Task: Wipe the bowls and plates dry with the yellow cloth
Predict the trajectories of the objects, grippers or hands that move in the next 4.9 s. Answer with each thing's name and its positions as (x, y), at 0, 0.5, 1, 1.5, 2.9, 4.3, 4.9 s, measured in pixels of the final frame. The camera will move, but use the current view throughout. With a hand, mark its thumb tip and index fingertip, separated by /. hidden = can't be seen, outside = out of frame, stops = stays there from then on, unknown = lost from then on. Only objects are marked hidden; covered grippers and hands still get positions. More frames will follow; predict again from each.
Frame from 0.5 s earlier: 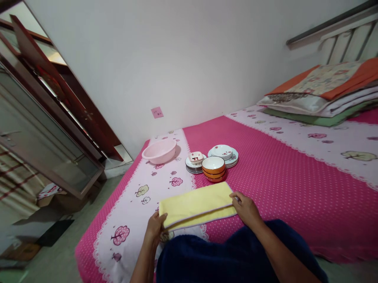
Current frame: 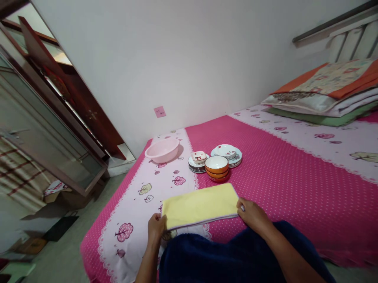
yellow cloth: (200, 207) (197, 206) (197, 207) (200, 206) (221, 200) (212, 201) (227, 195)
left hand: (164, 212)/(164, 217) (161, 195)/(162, 197) (167, 209)/(166, 214) (187, 206)/(184, 196) (219, 189)/(219, 193) (201, 191)/(204, 198) (228, 195)/(228, 186)
right hand: (236, 207)/(239, 210) (214, 197)/(214, 188) (216, 198)/(216, 189) (216, 198)/(217, 189) (232, 187)/(233, 186) (216, 193)/(211, 188) (225, 190)/(225, 189)

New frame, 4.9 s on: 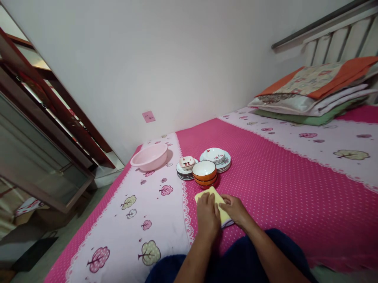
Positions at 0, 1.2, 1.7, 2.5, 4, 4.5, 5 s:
yellow cloth: (216, 204) (207, 210) (208, 212) (208, 222) hidden hidden hidden
left hand: (216, 205)/(216, 195) (206, 200)/(208, 200) (205, 202)/(207, 201) (203, 214)/(208, 215) (183, 193)/(183, 184) (77, 238)/(68, 248) (159, 261)/(167, 239)
right hand: (214, 199)/(214, 197) (206, 205)/(206, 195) (207, 206)/(208, 197) (207, 219)/(210, 215) unknown

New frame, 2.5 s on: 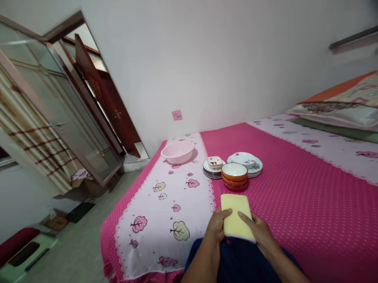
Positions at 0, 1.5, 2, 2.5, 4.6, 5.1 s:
yellow cloth: (237, 216) hidden hidden hidden (284, 195) (268, 158)
left hand: (233, 207)/(237, 210) (210, 187)/(210, 179) (123, 202)/(115, 208) (185, 238)/(194, 222) (214, 205)/(219, 201) (213, 204)/(220, 200)

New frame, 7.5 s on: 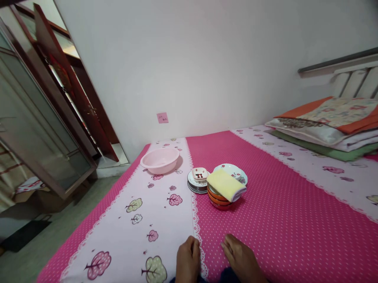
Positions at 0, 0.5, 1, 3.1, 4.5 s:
yellow cloth: (226, 184) (226, 184) (226, 184) (226, 184) (206, 191)
stack of orange bowls: (220, 197) (220, 197) (220, 197) (220, 197) (200, 206)
left hand: (195, 239)/(199, 252) (186, 238)/(185, 233) (175, 225)/(157, 200) (190, 225)/(187, 238) (183, 190)/(199, 193)
right hand: (225, 242)/(226, 249) (230, 237)/(218, 235) (233, 229)/(241, 200) unknown

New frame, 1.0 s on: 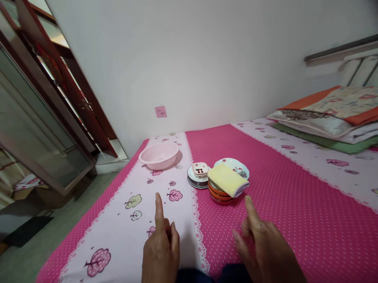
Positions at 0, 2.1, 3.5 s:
yellow cloth: (228, 179) (228, 179) (206, 187)
stack of orange bowls: (223, 192) (223, 192) (200, 202)
left hand: (174, 224)/(155, 198) (190, 222)/(188, 234) (183, 186)/(200, 188)

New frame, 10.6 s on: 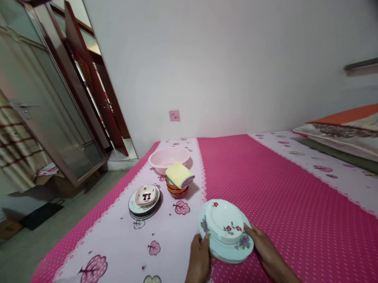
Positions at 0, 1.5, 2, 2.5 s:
stack of floral plates: (226, 230) (169, 226) (169, 222) (168, 222)
left hand: (209, 230)/(209, 240) (135, 218)/(138, 216) unknown
right hand: (240, 222)/(235, 219) (184, 232)/(185, 218) stops

